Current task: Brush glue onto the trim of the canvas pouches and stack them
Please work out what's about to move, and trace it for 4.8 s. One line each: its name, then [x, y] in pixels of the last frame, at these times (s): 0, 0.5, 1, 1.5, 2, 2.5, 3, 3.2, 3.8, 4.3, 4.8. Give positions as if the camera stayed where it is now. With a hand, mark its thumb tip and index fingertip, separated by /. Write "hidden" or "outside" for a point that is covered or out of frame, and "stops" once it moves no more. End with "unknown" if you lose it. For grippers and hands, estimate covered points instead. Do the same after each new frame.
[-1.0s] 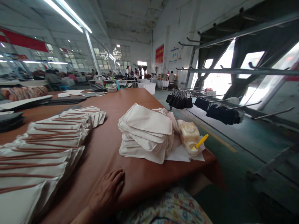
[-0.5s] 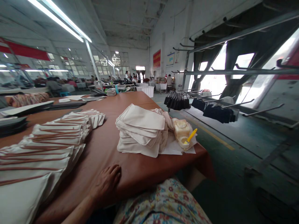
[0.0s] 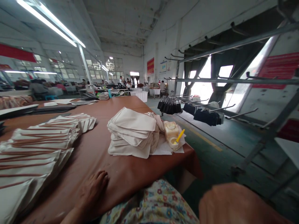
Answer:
yellow glue brush: [179, 137] [179, 137] [179, 137] [179, 136] [181, 135] [185, 139] [183, 140] [183, 142] [173, 142] [171, 140] [171, 133]
cream canvas pouch with brown trim: [134, 121] [134, 121] [134, 121] [136, 120] [134, 130] [138, 163] [136, 166] [136, 166] [138, 159] [140, 156] [132, 144]
left hand: [108, 177]/[108, 174] [107, 177]/[108, 176] [107, 166]/[106, 173] [135, 128]/[138, 128] [133, 137]/[134, 141] [144, 150]/[145, 150] [147, 150]/[148, 150] [148, 152]/[148, 154] [149, 149]/[152, 152] [150, 149]/[151, 152] [150, 152]/[152, 152]
right hand: outside [186, 141]/[186, 144] [179, 135]/[180, 137] [176, 135]/[178, 139] [178, 134]/[177, 136] [183, 139]/[182, 140] [182, 140]/[182, 140] [180, 144]/[179, 142] [173, 137]/[174, 143] [170, 136]/[170, 140] [170, 130]/[170, 134]

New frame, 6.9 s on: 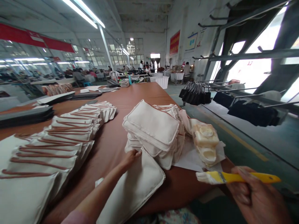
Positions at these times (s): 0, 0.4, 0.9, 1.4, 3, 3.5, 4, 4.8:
yellow glue brush: [236, 178] [213, 168] [193, 172] [205, 173] hidden hidden [244, 161] [224, 152]
cream canvas pouch with brown trim: [133, 187] [139, 202] [144, 206] [143, 206] [85, 113] [115, 123] stops
left hand: [144, 151]/[138, 159] [162, 180]/[159, 181] [169, 185]/[169, 190] [169, 190]/[169, 191] [114, 103]/[106, 107] [117, 102]/[117, 102] [167, 115]/[165, 115] [167, 109]/[161, 110]
right hand: [238, 169]/[245, 190] [213, 159]/[215, 167] [193, 165]/[192, 172] [201, 168]/[199, 173] unknown

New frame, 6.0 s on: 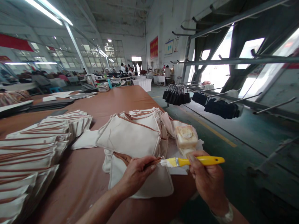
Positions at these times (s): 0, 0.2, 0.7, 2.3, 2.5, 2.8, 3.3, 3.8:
yellow glue brush: [192, 162] [197, 158] [208, 161] hidden [236, 174] [206, 177] [187, 180] [179, 175]
cream canvas pouch with brown trim: [142, 177] [143, 184] [142, 191] outside outside [117, 223] outside outside
left hand: [156, 167]/[159, 164] [158, 169]/[160, 167] [157, 177]/[157, 178] [101, 177]/[105, 170] [100, 180]/[104, 181] [148, 178]/[147, 176] [151, 195]/[149, 199] [153, 197]/[149, 203]
right hand: [191, 156]/[189, 159] [193, 155]/[190, 157] [205, 157]/[201, 159] unknown

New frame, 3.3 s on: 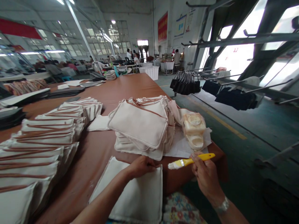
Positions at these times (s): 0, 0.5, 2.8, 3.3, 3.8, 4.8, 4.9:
yellow glue brush: [192, 161] [184, 155] hidden [220, 150] [204, 139] [221, 148] [220, 148]
cream canvas pouch with brown trim: [132, 192] [134, 194] [97, 125] stops
cream canvas pouch with brown trim: [138, 123] [138, 123] [138, 123] [136, 122] [144, 133] [153, 174] [154, 175]
left hand: [157, 171]/[155, 173] [159, 171]/[155, 176] [109, 94]/[109, 91] [159, 119]/[158, 118] [156, 125]/[154, 127] [165, 156]/[167, 156] [165, 157]/[168, 157]
right hand: [192, 155]/[193, 159] [181, 152]/[180, 156] unknown

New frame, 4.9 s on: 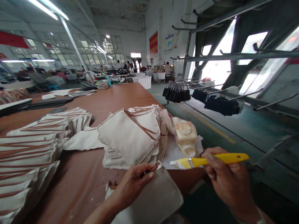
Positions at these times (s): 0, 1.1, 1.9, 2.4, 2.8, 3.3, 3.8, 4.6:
yellow glue brush: [209, 161] [218, 165] [206, 193] [201, 181] [197, 174] [195, 168] [186, 165] [186, 176]
cream canvas pouch with brown trim: [146, 196] [136, 197] [137, 188] [170, 215] [119, 204] [127, 209] [136, 220] [115, 194]
left hand: [157, 174]/[160, 173] [164, 196]/[165, 196] [163, 212]/[163, 206] [156, 169]/[161, 173] [126, 164]/[125, 164] [141, 174]/[141, 177] [150, 191]/[153, 189] [153, 207]/[153, 204]
right hand: [208, 156]/[203, 157] [210, 158]/[207, 164] [195, 187]/[196, 197] unknown

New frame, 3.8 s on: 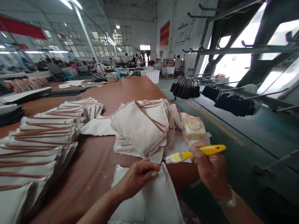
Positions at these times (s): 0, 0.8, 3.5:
yellow glue brush: [196, 153] [197, 161] [213, 157]
cream canvas pouch with brown trim: [145, 196] [127, 172] [101, 112]
left hand: [158, 173]/[161, 173] [161, 186]/[161, 184] [150, 124]/[150, 122]
right hand: [190, 148]/[187, 153] [192, 155]/[191, 162] [213, 153]/[211, 157]

